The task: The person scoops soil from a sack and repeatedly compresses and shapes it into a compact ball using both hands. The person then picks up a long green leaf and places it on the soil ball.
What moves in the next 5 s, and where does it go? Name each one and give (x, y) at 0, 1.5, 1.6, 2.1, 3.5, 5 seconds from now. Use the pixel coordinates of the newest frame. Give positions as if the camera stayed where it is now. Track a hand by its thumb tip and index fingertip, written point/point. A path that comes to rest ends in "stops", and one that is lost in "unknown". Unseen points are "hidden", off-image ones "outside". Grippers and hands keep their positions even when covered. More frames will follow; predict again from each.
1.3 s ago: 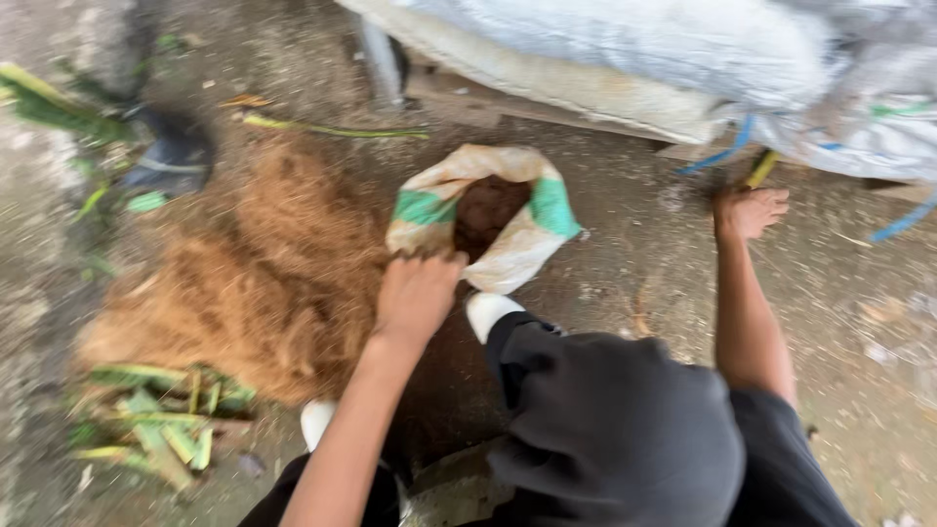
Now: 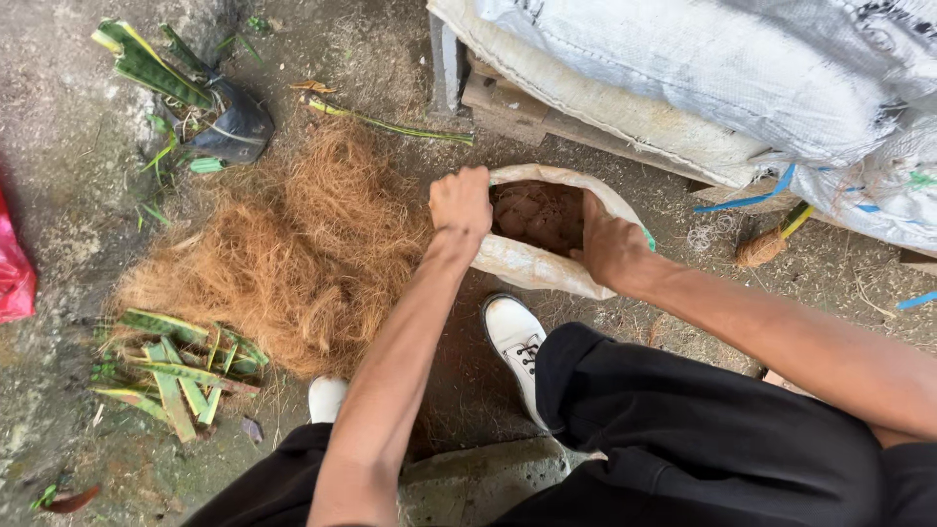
white and green soil sack: (549, 228) (528, 229) (537, 227) (537, 224) (517, 246) (517, 246)
brown soil ball: hidden hidden hidden hidden (514, 189) (327, 276)
left hand: (469, 190)/(472, 199) (457, 195)/(456, 176) (456, 200)/(455, 175) (453, 201)/(464, 171) (494, 172)/(505, 149) (271, 342)/(227, 257)
right hand: (572, 251)/(599, 186) (510, 236)/(510, 207) (546, 228)/(520, 212) (540, 192)/(551, 192) (539, 156)/(531, 162) (338, 177)/(306, 240)

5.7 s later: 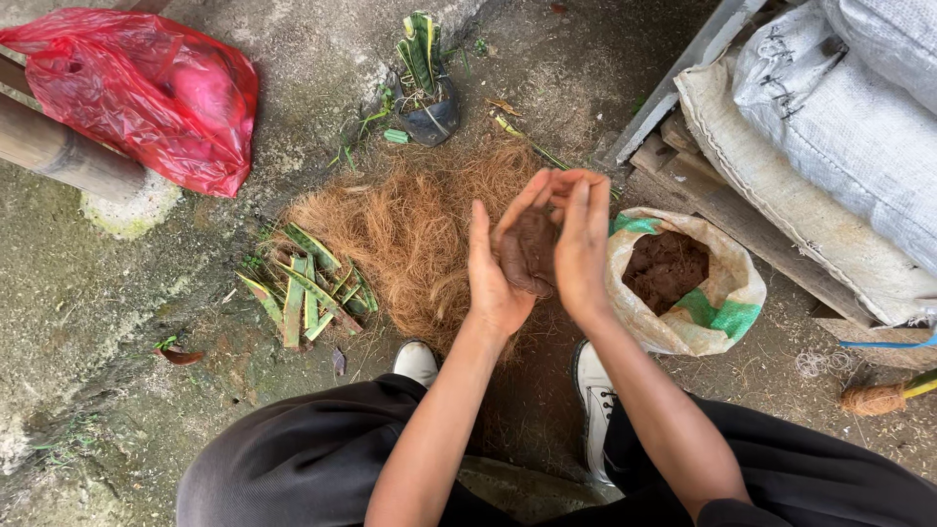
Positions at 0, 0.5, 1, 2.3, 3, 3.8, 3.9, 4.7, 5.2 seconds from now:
brown soil ball: (530, 253) (522, 281) (525, 292) (530, 222) (551, 272) (504, 236) (517, 236) (526, 238) (509, 231)
left hand: (470, 203)/(541, 175) (487, 222)/(542, 211) (494, 228)/(544, 215) (549, 231)/(531, 178) (548, 275)/(512, 174) (507, 223)/(503, 193) (522, 221)/(516, 188) (520, 221)/(521, 205) (497, 208)/(508, 196)
right hand: (586, 178)/(563, 176) (556, 201)/(535, 175) (574, 204)/(545, 180) (542, 217)/(549, 202) (558, 254)/(559, 236) (631, 172)/(635, 162) (615, 176)/(609, 172) (546, 226)/(550, 213) (625, 170)/(626, 161)

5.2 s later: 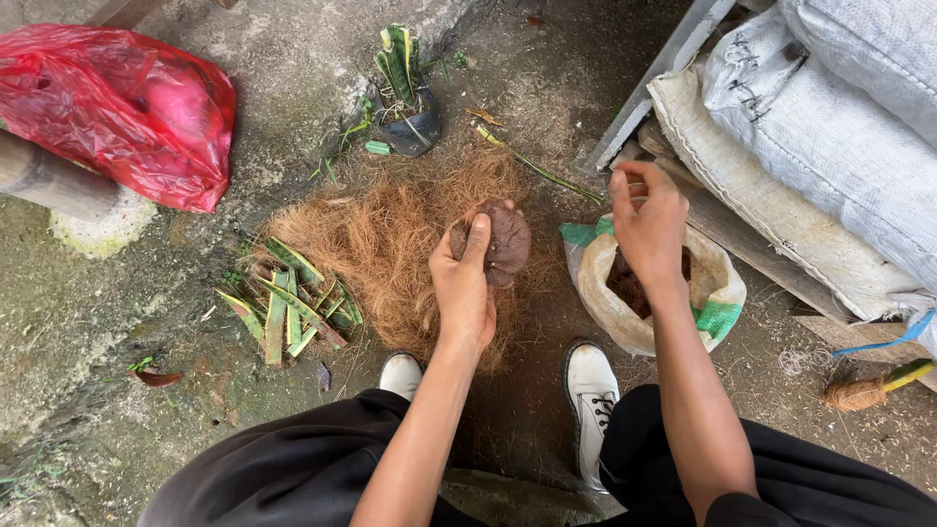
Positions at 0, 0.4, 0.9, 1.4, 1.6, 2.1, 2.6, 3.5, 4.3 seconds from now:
brown soil ball: (496, 242) (525, 250) (493, 256) (500, 275) (497, 272) (489, 263) (481, 266) (511, 268) (522, 299)
left hand: (484, 219)/(495, 207) (495, 232)/(521, 199) (448, 225)/(502, 208) (466, 261)/(507, 222) (464, 246)/(504, 216) (450, 227)/(482, 224) (435, 223)/(470, 224) (453, 237)/(507, 232) (452, 241)/(498, 279)
right hand: (609, 182)/(610, 174) (536, 234)/(538, 235) (506, 235)/(506, 229) (490, 263)/(484, 249) (491, 265)/(493, 247) (499, 274)/(501, 225) (483, 312)/(501, 233) (498, 255)/(520, 252) (585, 253)/(534, 273)

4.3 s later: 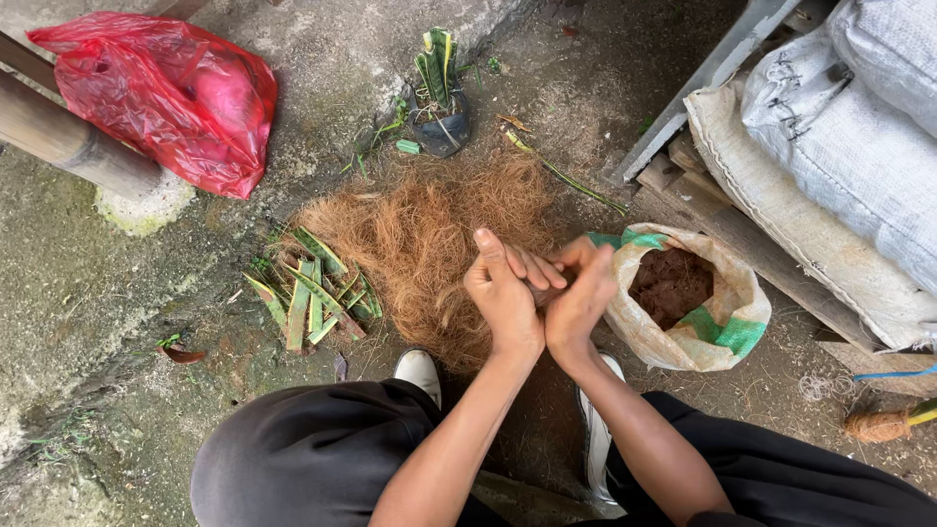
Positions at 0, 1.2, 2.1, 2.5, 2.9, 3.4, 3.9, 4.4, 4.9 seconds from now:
brown soil ball: (545, 291) (526, 311) (488, 289) (517, 286) (526, 269) (531, 286) (536, 274) (527, 285) (519, 273)
left hand: (480, 231)/(522, 271) (534, 239)/(515, 268) (459, 222)/(487, 191) (518, 234)/(529, 215) (491, 220)/(512, 194) (514, 230)/(543, 237) (521, 236)/(549, 241) (524, 236)/(538, 213) (495, 232)/(522, 231)
right hand: (609, 249)/(556, 268) (540, 277)/(548, 303) (578, 234)/(565, 235) (550, 269)/(533, 241) (533, 275)/(541, 221) (543, 253)/(544, 239) (558, 232)/(554, 218) (537, 251)/(542, 232) (532, 251)/(531, 244)

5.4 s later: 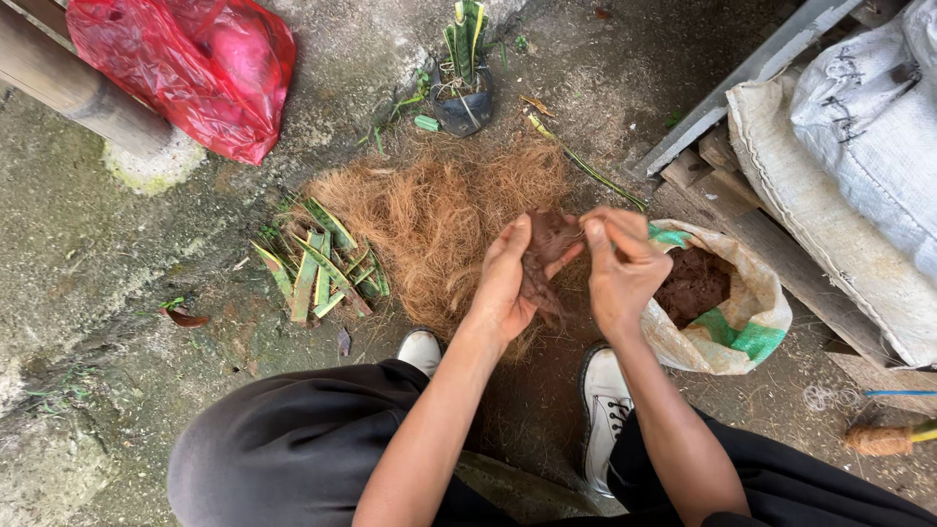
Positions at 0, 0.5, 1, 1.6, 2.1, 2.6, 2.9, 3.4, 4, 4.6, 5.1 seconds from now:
brown soil ball: (545, 258) (568, 272) (562, 284) (563, 290) (565, 278) (573, 271) (571, 276) (563, 267) (544, 270) (511, 260) (503, 287)
left hand: (520, 216)/(549, 214) (559, 236)/(577, 217) (559, 236)/(576, 240) (561, 242)/(558, 247) (552, 242)/(575, 228) (611, 312)/(598, 242) (603, 298)/(587, 245) (584, 272)/(571, 248) (545, 271)/(538, 251) (523, 228)/(523, 201) (481, 231)/(511, 249)
right hand: (586, 223)/(584, 217) (625, 210)/(631, 217) (580, 226)/(592, 226) (585, 232)/(598, 236) (604, 212)/(613, 220) (600, 224)/(602, 235) (593, 232)/(593, 243) (601, 229)/(610, 232) (642, 220)/(642, 228) (672, 175)/(671, 172) (591, 209)/(596, 217)

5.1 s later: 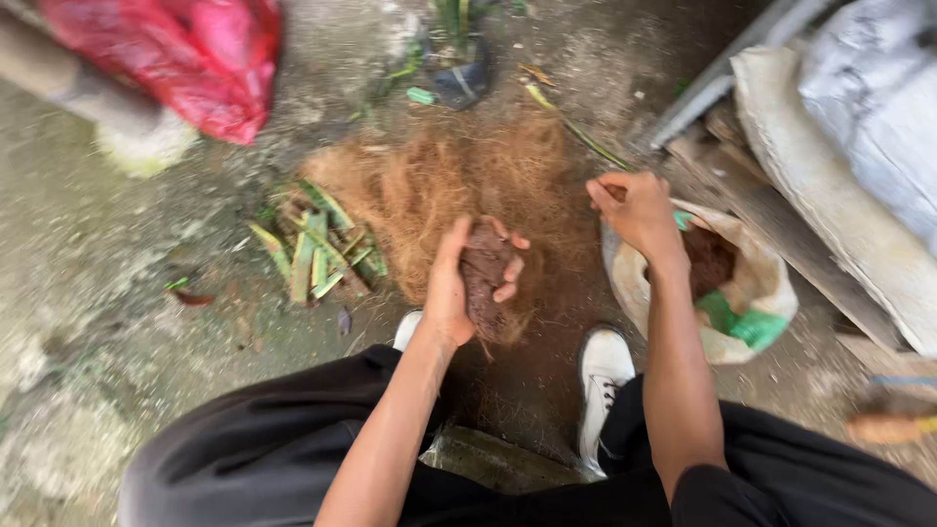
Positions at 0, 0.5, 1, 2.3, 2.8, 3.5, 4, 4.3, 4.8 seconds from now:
brown soil ball: (488, 275) (466, 272) (454, 246) (492, 275) (508, 264) (492, 282) (507, 291) (508, 291) (513, 264)
left hand: (463, 216)/(496, 234) (461, 223)/(469, 230) (411, 207)/(432, 209) (428, 235)/(458, 185) (487, 225)/(503, 232) (439, 264)/(481, 181) (441, 233)/(476, 189) (408, 269)/(430, 199) (478, 215)/(484, 232)
right hand: (591, 185)/(598, 192) (571, 205)/(582, 207) (491, 287)/(492, 235) (476, 247)/(475, 211) (528, 212)/(530, 228) (528, 263)/(510, 184) (540, 253)/(497, 197) (569, 231)/(510, 269) (561, 209)/(517, 224)

